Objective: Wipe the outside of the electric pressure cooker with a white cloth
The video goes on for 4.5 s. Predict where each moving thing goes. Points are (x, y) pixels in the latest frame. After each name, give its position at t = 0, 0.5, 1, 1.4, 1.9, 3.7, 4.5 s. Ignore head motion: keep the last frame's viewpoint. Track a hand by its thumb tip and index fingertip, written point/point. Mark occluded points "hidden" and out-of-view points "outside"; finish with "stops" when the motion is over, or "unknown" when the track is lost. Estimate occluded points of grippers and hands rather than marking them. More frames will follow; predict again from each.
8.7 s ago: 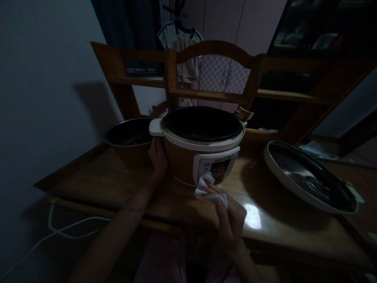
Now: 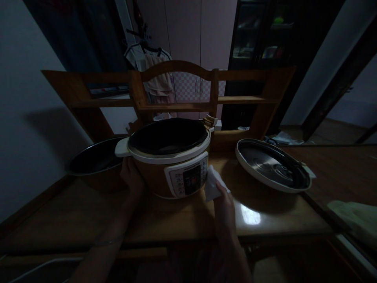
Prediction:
white cloth: (213, 183) (213, 183) (235, 183) (232, 182) (209, 182) (239, 184) (192, 195)
right hand: (220, 183)/(215, 177) (216, 182)/(213, 174) (245, 181)/(241, 175) (243, 182)/(238, 176) (206, 190)/(203, 182) (220, 193)/(234, 184) (181, 206)/(182, 190)

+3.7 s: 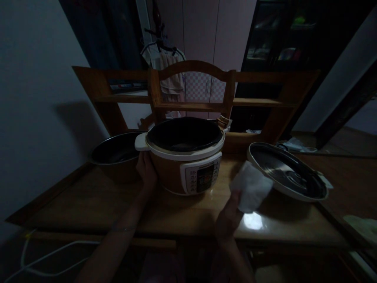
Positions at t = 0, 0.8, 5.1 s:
white cloth: (252, 187) (202, 194) (214, 182)
right hand: (232, 194)/(245, 187) (192, 203)/(192, 187) (211, 197)/(203, 188)

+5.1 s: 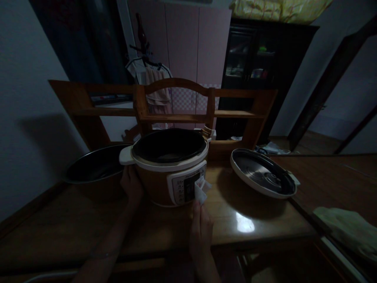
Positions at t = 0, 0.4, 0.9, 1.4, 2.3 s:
white cloth: (201, 189) (201, 191) (214, 174) (213, 176) (203, 185)
right hand: (198, 205)/(191, 197) (201, 207)/(193, 201) (213, 184)/(206, 179) (217, 182)/(209, 179) (197, 201)/(196, 189)

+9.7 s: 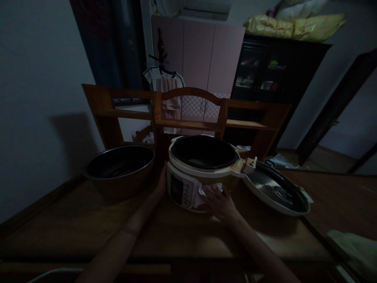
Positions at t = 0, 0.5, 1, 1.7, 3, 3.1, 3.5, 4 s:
white cloth: (209, 193) (206, 200) (206, 196) (218, 190) (236, 185) (238, 183) (230, 193) (234, 184)
right hand: (205, 203)/(197, 195) (207, 218)/(199, 203) (191, 218)/(197, 197) (198, 211)/(207, 191) (219, 196)/(232, 184) (223, 191)/(236, 181) (209, 202)/(227, 191) (221, 195)/(235, 182)

